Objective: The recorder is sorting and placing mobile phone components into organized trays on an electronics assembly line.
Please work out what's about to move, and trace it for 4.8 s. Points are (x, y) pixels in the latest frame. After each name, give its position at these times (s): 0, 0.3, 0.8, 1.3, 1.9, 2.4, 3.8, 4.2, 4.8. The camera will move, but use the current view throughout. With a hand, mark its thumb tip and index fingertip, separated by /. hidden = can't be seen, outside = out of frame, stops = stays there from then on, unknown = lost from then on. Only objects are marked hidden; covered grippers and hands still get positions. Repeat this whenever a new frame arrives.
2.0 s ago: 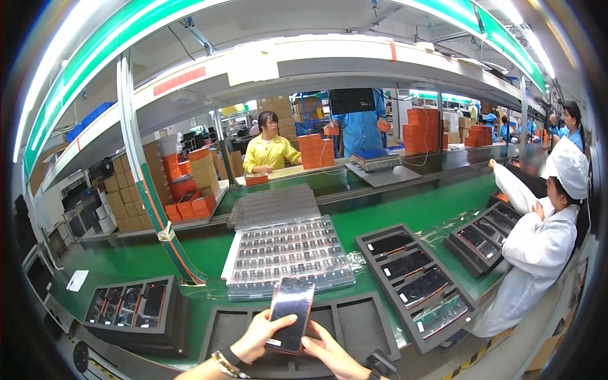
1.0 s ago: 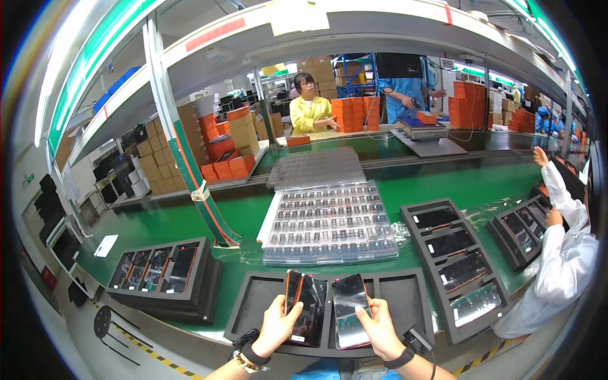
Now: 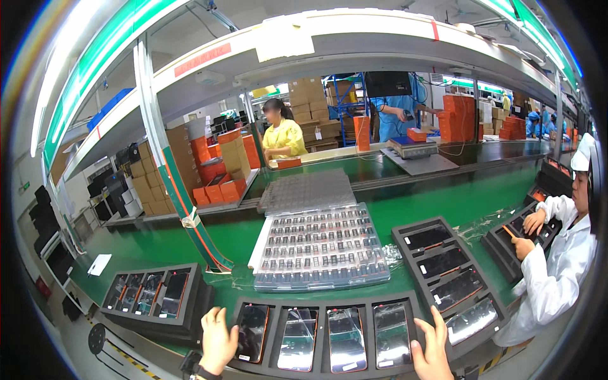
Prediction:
black foam tray: (322, 337) (323, 336) (339, 325) (449, 276) (453, 273) (444, 267) stops
black foam tray: (149, 294) (149, 294) (149, 294) (149, 294) (149, 294) (149, 294) (246, 339) (277, 337) (291, 337)
orange-edged smartphone: (252, 332) (254, 331) (248, 305) (418, 223) (431, 227) (426, 230) stops
orange-edged smartphone: (298, 338) (298, 337) (305, 324) (436, 256) (445, 256) stops
orange-edged smartphone: (391, 333) (394, 333) (427, 339) (480, 321) (476, 319) stops
orange-edged smartphone: (347, 338) (348, 338) (374, 334) (461, 291) (461, 286) stops
stack of orange-edged smartphones: (173, 294) (173, 294) (173, 294) (173, 294) (173, 294) (173, 294) (221, 334) (241, 331) (237, 329)
left hand: (236, 329)/(222, 311) (235, 336)/(226, 330) (192, 316)/(202, 308) (389, 222)/(383, 215) (409, 246)/(395, 231) (375, 288)/(370, 256) (234, 368)/(231, 355) (245, 351)/(237, 336) (237, 332)/(227, 315)
right hand: (416, 343)/(419, 320) (433, 339)/(441, 318) (436, 358)/(436, 335) (489, 338)/(499, 326) (475, 342)/(492, 338) (456, 361)/(474, 345) unknown

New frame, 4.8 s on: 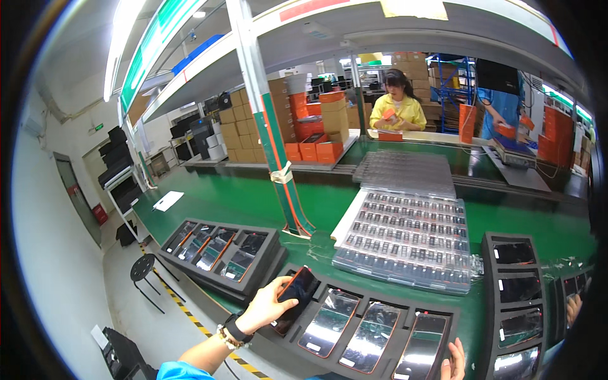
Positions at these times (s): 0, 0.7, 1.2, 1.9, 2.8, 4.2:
stack of orange-edged smartphones: (295, 298) (333, 318) (334, 308) (384, 333) (424, 342) (390, 336)
left hand: (296, 304)/(291, 283) (341, 317)/(331, 296) (341, 306)/(337, 315) (394, 326)/(395, 335) (431, 336)/(425, 346) (373, 353)/(398, 339)
right hand: (447, 360)/(451, 345) (443, 365)/(437, 360) (440, 364)/(436, 359) (441, 363)/(437, 359) (445, 363)/(452, 350) (429, 343)/(435, 324)

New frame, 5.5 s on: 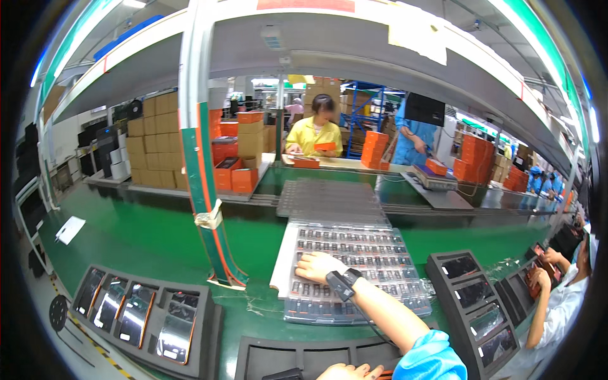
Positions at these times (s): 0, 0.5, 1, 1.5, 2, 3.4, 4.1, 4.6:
stack of orange-edged smartphones: (380, 374) (389, 370) (391, 368) (392, 368) hidden (390, 368) (381, 373) outside
right hand: (305, 274)/(302, 272) (402, 254)/(396, 248) (409, 265)/(403, 261) (414, 265)/(408, 261) (404, 266)/(397, 261) (393, 269)/(388, 264) (424, 365)/(424, 359) (431, 368)/(437, 364)

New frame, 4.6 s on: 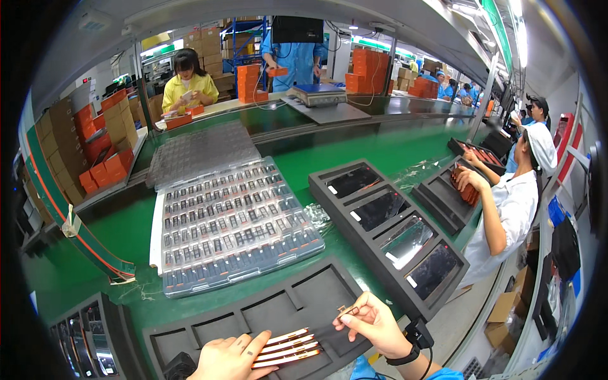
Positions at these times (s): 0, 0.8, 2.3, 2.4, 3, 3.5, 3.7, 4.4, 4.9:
small SIM card trays: (346, 311) (342, 313) (307, 333) (306, 333) (300, 333) hidden hidden hidden (339, 315)
right hand: (345, 319)/(352, 313) (334, 325)/(334, 319) (304, 335)/(298, 326) (304, 335)/(298, 326) (297, 333)/(300, 334) (301, 334)/(298, 335) (302, 334)/(297, 335) (304, 359)/(301, 335) (298, 351)/(298, 339)

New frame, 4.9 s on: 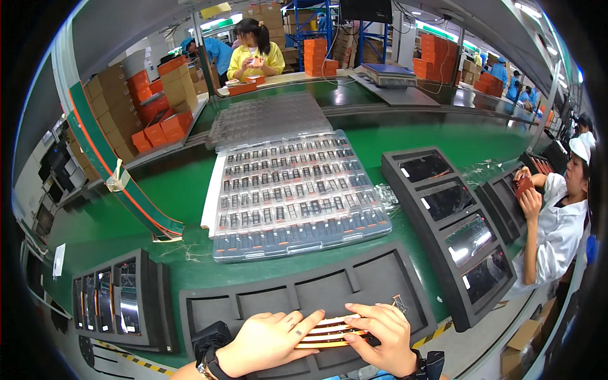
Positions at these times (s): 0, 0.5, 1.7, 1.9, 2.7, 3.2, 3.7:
small SIM card trays: (398, 303) (403, 306) (397, 308) (397, 308) (394, 303) (400, 306) (388, 313)
right hand: (347, 335)/(351, 323) (394, 303)/(398, 299) (358, 323)/(355, 322) (362, 330)/(356, 326) (396, 307)/(403, 293) (398, 311)/(406, 304) (394, 316)/(396, 317)

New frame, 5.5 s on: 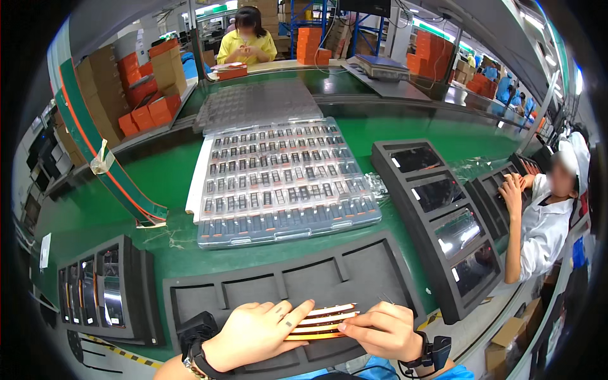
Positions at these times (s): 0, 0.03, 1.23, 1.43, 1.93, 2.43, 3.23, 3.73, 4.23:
small SIM card trays: (342, 326) (342, 326) (376, 311) (382, 299) (374, 301) (379, 293) (341, 333) (341, 337) hidden
right hand: (348, 328)/(342, 325) (348, 330)/(341, 326) (382, 311)/(390, 306) (378, 305)/(387, 300) (370, 308)/(374, 304) (374, 309)/(374, 297) (344, 335)/(349, 329) (340, 342)/(344, 338) (342, 343)/(347, 332)

